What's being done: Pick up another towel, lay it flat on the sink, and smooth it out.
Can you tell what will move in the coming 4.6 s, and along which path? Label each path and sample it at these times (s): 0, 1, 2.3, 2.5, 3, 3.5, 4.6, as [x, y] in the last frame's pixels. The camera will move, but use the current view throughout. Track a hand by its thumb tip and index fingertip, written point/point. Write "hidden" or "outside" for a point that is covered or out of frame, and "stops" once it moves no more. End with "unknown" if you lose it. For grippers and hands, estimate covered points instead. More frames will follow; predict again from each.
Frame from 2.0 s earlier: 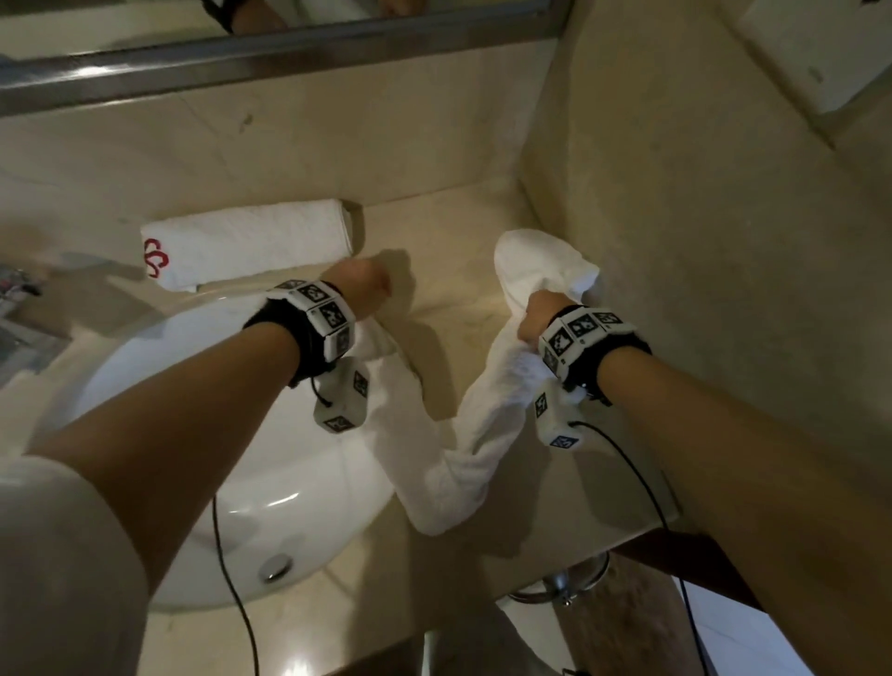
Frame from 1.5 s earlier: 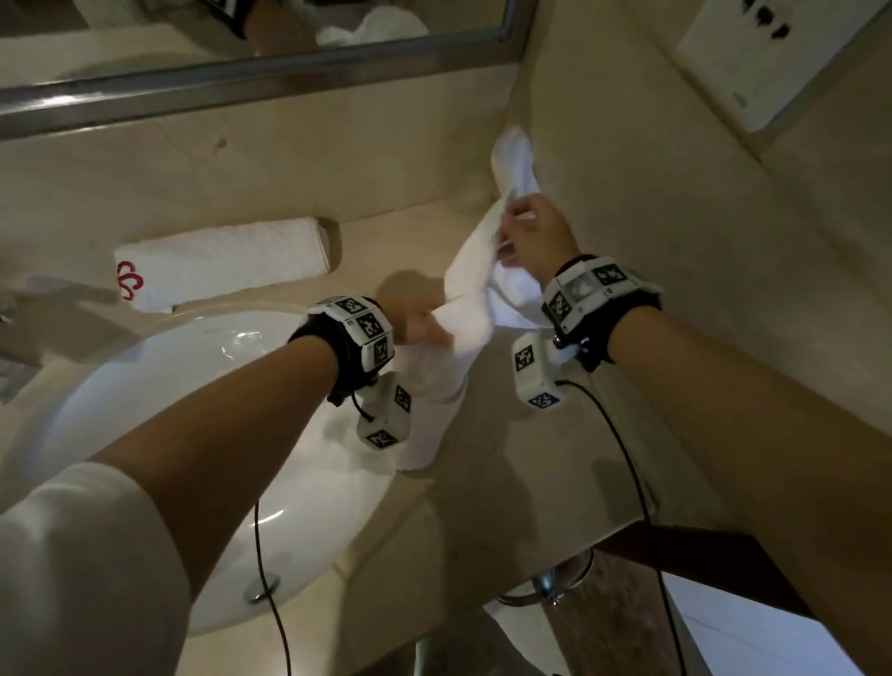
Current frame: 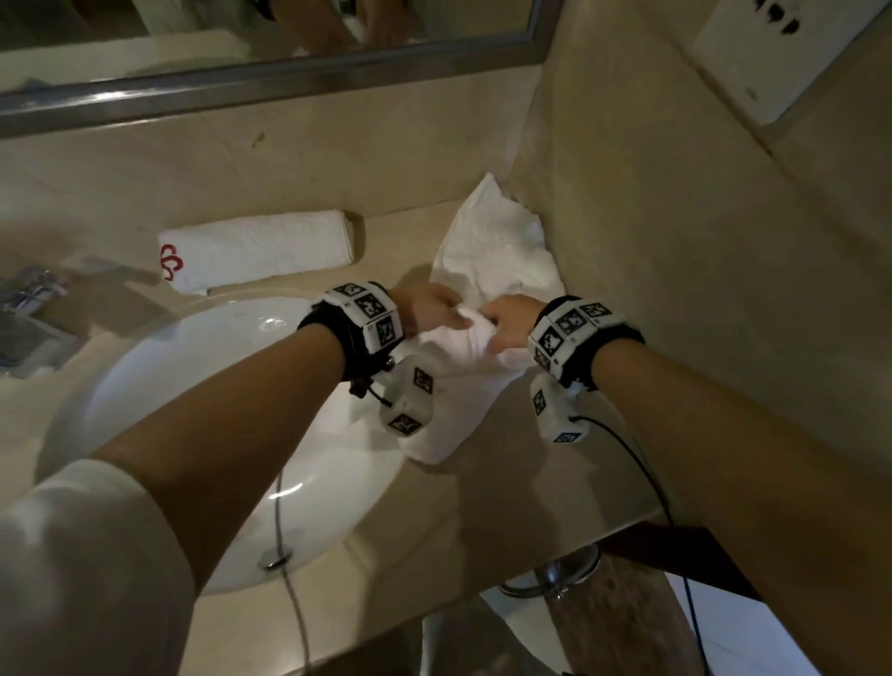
white towel with red flower logo: [474, 328] [493, 393] [449, 362] [450, 360] [467, 358] [492, 450] [512, 437]
left hand: [466, 318]/[457, 299] [469, 319]/[463, 319] [387, 293]/[365, 259] [362, 293]/[356, 269] [304, 409]/[292, 396] [373, 490]/[356, 469] [477, 469]/[479, 434]
right hand: [481, 355]/[483, 332] [547, 326]/[549, 322] [490, 266]/[491, 254] [486, 288]/[493, 295] [402, 432]/[401, 423] [552, 538]/[518, 526] [522, 488]/[555, 502]

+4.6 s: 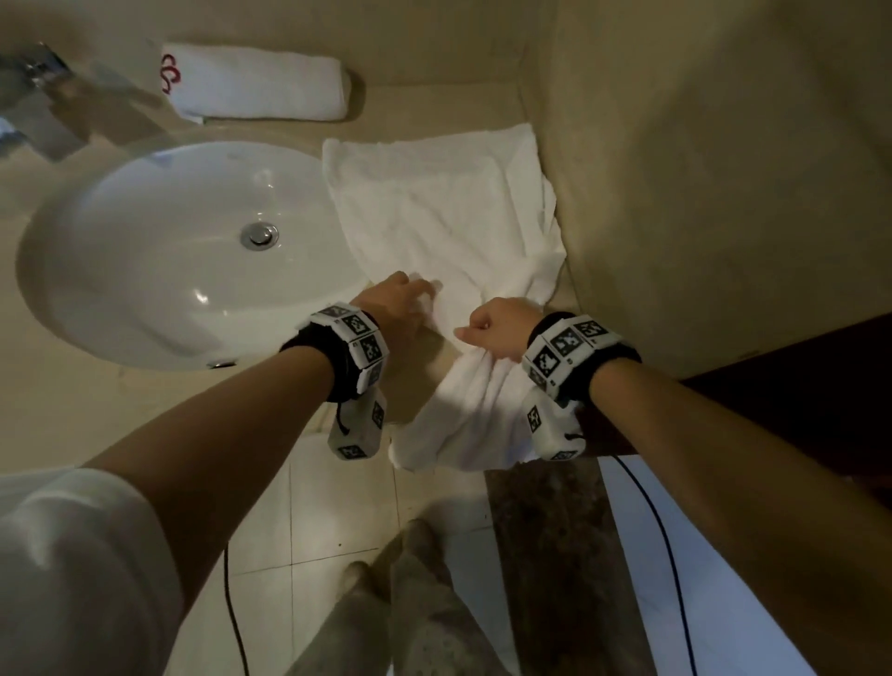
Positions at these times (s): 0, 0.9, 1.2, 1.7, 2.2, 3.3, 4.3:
white towel with red flower logo: [460, 286] [430, 291] [426, 298] [428, 297] [437, 290] [426, 301] [436, 309]
left hand: [422, 314]/[433, 289] [357, 273]/[353, 252] [376, 391]/[404, 357] [353, 314]/[356, 300] [408, 301]/[397, 302] [321, 280]/[310, 277] [359, 189]/[341, 186]
right hand: [458, 330]/[488, 349] [505, 338]/[520, 341] [430, 407]/[444, 373] [460, 392]/[476, 353] [457, 388]/[475, 350] [466, 316]/[477, 285] [476, 154]/[484, 146]

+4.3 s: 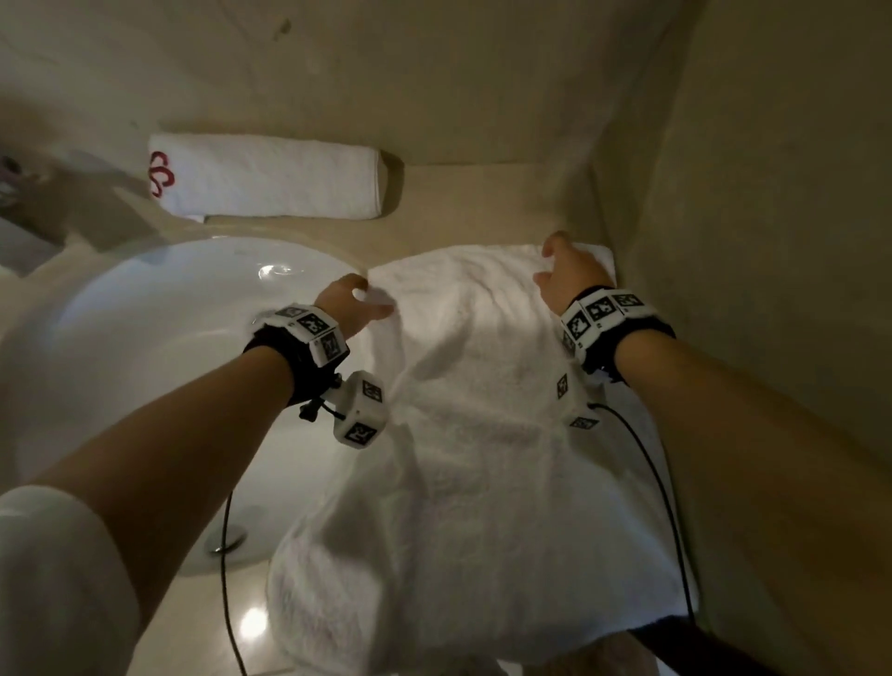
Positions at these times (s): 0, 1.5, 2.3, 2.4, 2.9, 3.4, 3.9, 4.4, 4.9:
white towel with red flower logo: [481, 460] [466, 482] [476, 533] [473, 537] [475, 528] [481, 512] [462, 473] [461, 449] [453, 435]
left hand: [393, 305]/[369, 291] [324, 536]/[329, 500] [315, 669]/[298, 656] [289, 669]/outside [287, 638]/[276, 580] [331, 583]/[325, 523] [333, 384]/[314, 344] [344, 282]/[315, 254] [324, 209]/[329, 211]
right hand: [540, 266]/[548, 252] [564, 573]/[583, 522] [570, 578]/[581, 508] [571, 576]/[581, 509] [572, 584]/[582, 511] [577, 588]/[574, 519] [568, 397]/[569, 374] [512, 261]/[520, 247] [523, 249]/[527, 244]

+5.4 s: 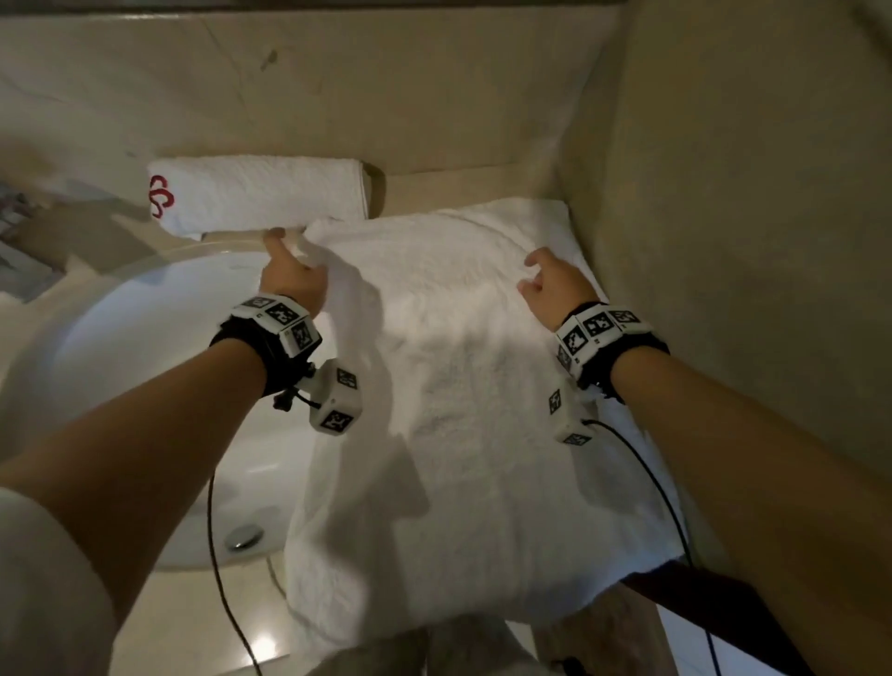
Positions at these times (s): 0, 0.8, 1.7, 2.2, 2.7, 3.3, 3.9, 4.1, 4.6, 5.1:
white towel with red flower logo: [467, 425] [487, 485] [488, 500] [499, 562] [489, 469] [481, 473] [485, 507] [465, 490] [463, 376] [466, 366]
left hand: [314, 265]/[283, 233] [304, 627]/[312, 657] outside/[338, 672] [308, 647]/[301, 641] [332, 596]/[298, 538] [405, 611]/[378, 523] [285, 546]/[268, 520] [229, 479]/[213, 461] [332, 245]/[303, 265] [334, 213]/[329, 218]
right hand: [522, 281]/[528, 265] [618, 577]/[631, 604] [615, 586]/[620, 558] [651, 573]/[661, 533] [584, 566]/[623, 522] [606, 541]/[596, 512] [743, 529]/[769, 497] [717, 458]/[748, 465] [585, 256]/[586, 225] [551, 217]/[555, 215]

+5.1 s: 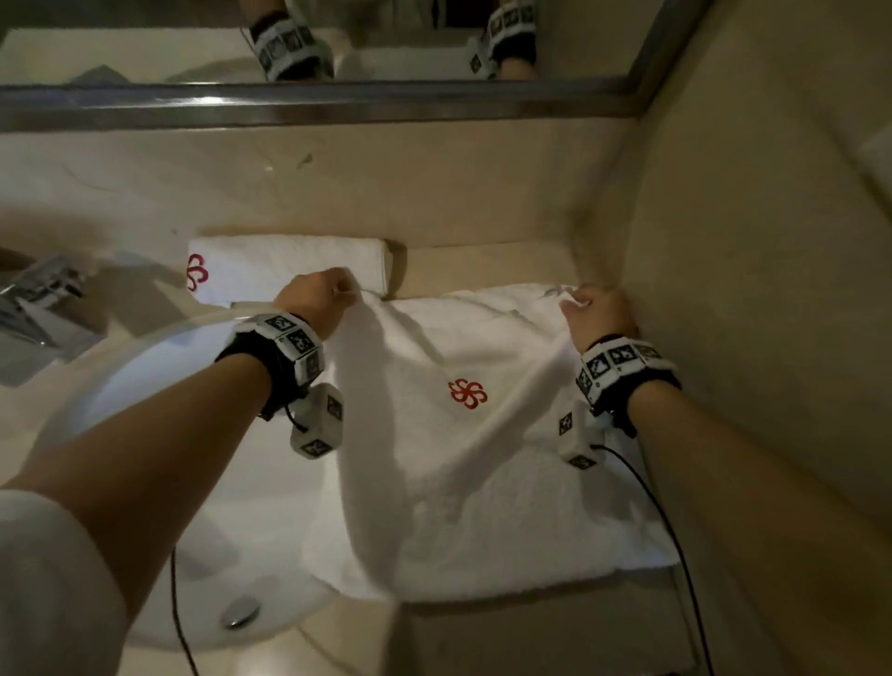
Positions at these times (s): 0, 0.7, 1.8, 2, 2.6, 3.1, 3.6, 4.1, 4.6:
white towel with red flower logo: [474, 446] [478, 466] [473, 466] [473, 467] [449, 468] [433, 495] [439, 497] [434, 497] [440, 484]
left hand: [354, 291]/[350, 293] [353, 339]/[354, 335] [336, 360]/[327, 349] [352, 361]/[348, 351] [319, 359]/[314, 347] [306, 377]/[307, 350] [275, 362]/[298, 354] [282, 350]/[308, 362] [278, 407]/[303, 382]
right hand: [566, 300]/[571, 296] [575, 339]/[584, 331] [575, 346]/[584, 331] [579, 348]/[589, 329] [429, 314]/[432, 305] [310, 377]/[316, 346] [305, 365]/[302, 363] [292, 374]/[303, 362] [389, 371]/[405, 349]

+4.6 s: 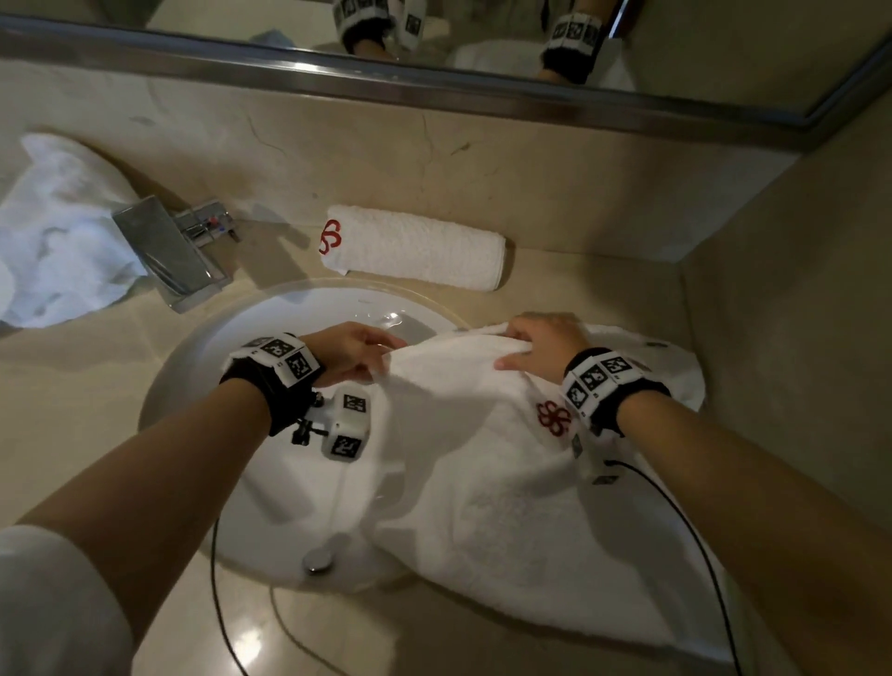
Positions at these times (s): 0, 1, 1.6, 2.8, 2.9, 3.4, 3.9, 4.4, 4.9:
white towel with red flower logo: [530, 481] [520, 467] [518, 464] outside outside outside [532, 583] [546, 568] [550, 633]
left hand: [386, 377]/[410, 358] [333, 351]/[355, 348] [342, 355]/[363, 350] unknown
right hand: [492, 362]/[507, 344] [639, 348]/[647, 351] [635, 333]/[635, 333] outside unknown

